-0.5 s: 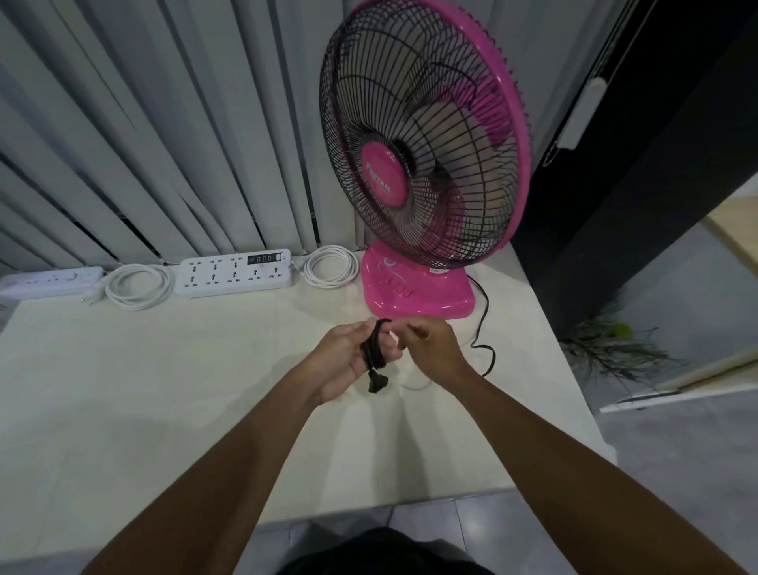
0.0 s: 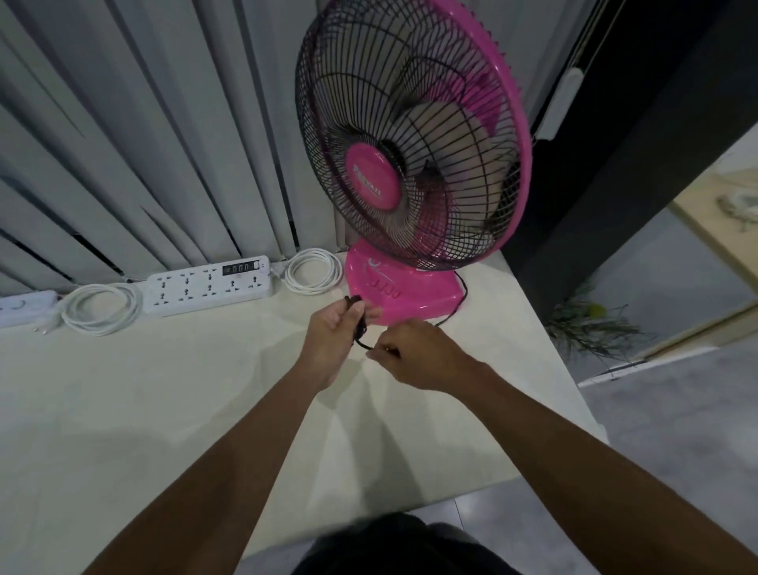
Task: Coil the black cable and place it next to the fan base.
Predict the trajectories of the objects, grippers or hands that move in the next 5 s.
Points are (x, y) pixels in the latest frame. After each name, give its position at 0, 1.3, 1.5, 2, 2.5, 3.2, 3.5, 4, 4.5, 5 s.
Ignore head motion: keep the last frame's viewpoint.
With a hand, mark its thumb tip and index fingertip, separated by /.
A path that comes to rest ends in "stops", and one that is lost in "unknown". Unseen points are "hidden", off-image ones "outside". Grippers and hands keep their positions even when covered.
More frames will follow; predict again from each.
black fan power cable with plug: (360, 328) (479, 327) (483, 319) (492, 313) (494, 320) (494, 310) (494, 312) (491, 315) (490, 310) (504, 321)
left hand: (360, 306)/(372, 309) (469, 314)/(479, 329) (472, 284)/(501, 315) (459, 287)/(479, 309) (483, 327)/(478, 332) (485, 298)/(486, 293) (490, 311)/(481, 308) (482, 308)/(481, 310) (454, 305)/(455, 306) (500, 312)/(507, 331)
right hand: (372, 348)/(398, 360) (475, 344)/(477, 336) (484, 328)/(490, 307) (493, 303)/(487, 296) (489, 310)/(485, 308) (483, 298)/(482, 302) (483, 297)/(485, 303) (492, 304)/(492, 294) (499, 299)/(499, 302) (517, 318)/(512, 313)

